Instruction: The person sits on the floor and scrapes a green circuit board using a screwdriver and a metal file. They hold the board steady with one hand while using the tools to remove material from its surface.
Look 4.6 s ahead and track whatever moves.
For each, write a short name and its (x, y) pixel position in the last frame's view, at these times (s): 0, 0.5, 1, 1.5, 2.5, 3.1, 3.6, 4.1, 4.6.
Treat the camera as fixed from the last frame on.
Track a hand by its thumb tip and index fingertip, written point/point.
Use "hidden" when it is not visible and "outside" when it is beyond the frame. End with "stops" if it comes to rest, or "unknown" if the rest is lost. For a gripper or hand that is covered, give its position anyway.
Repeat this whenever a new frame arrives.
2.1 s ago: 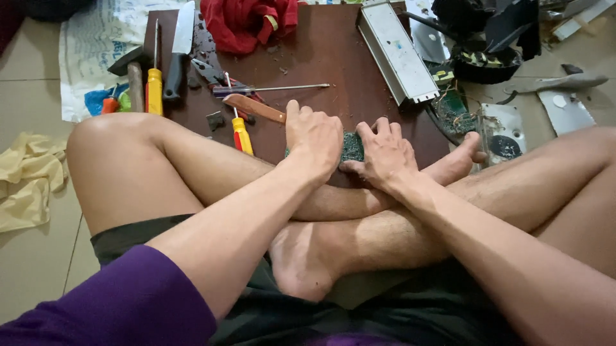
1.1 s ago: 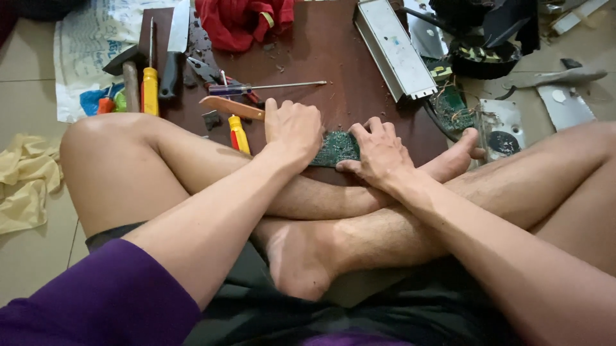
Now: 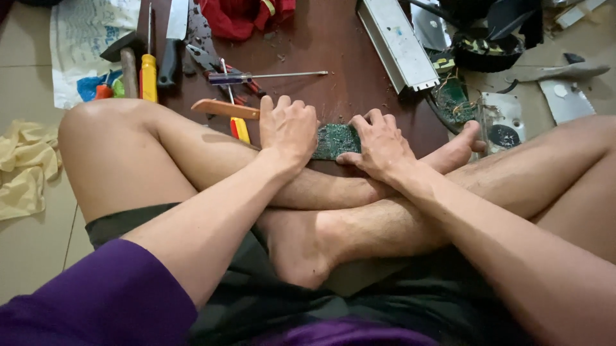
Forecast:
green circuit board: (335, 140) (338, 125) (336, 125) stops
knife-like file with orange wooden handle: (243, 112) (240, 115) (243, 123) (238, 128) (259, 122) (255, 124) (239, 126) (246, 125) (243, 123)
left hand: (315, 122)/(305, 120) (312, 123)/(304, 117) (313, 132)/(307, 133) (305, 133)/(298, 136) (319, 138)/(323, 139) (311, 130)/(316, 131) (305, 124)/(300, 126) (308, 132)/(306, 133) (304, 133)/(304, 135)
right hand: (343, 159)/(353, 130) (346, 147)/(367, 124) stops

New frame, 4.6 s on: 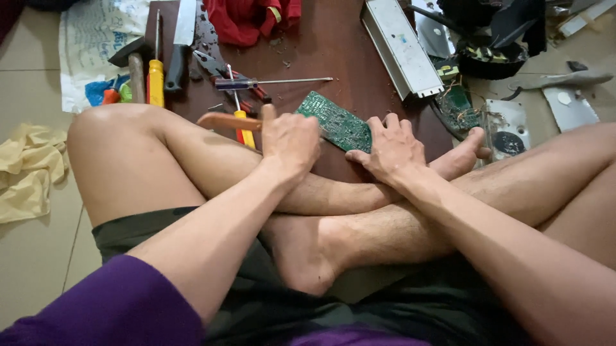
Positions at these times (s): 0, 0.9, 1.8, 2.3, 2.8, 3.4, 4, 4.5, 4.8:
knife-like file with orange wooden handle: (246, 124) (266, 128) (274, 132) (269, 135) (266, 133) (269, 137) (275, 119) (284, 122) (269, 134)
left hand: (308, 136)/(308, 137) (335, 135)/(326, 135) (340, 139)/(334, 138) (337, 133)/(330, 134) (335, 137)/(327, 138) (335, 136)/(327, 137) (328, 134)/(329, 138) (330, 140)/(337, 142) (333, 133)/(327, 136)
right hand: (352, 153)/(372, 130) (363, 162)/(383, 135) stops

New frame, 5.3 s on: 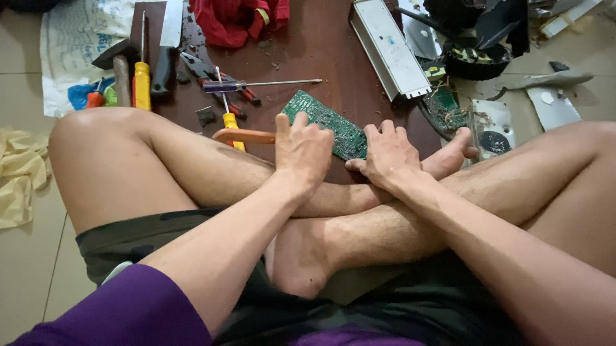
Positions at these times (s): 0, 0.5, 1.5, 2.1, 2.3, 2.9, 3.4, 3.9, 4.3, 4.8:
knife-like file with orange wooden handle: (261, 137) (258, 139) (269, 135) (262, 140) (262, 135) (256, 137) (263, 132) (261, 140) (264, 139) (238, 128)
left hand: (322, 142)/(322, 144) (324, 142)/(320, 142) (328, 147)/(330, 153) (319, 144)/(323, 145) (317, 143)/(322, 144) (325, 142)/(317, 142) (321, 144)/(320, 145) (324, 145)/(319, 145) (327, 145)/(323, 147) (310, 126)/(304, 124)
right hand: (354, 164)/(370, 139) (342, 166)/(366, 141) (349, 164)/(371, 143) (342, 166)/(369, 144) stops

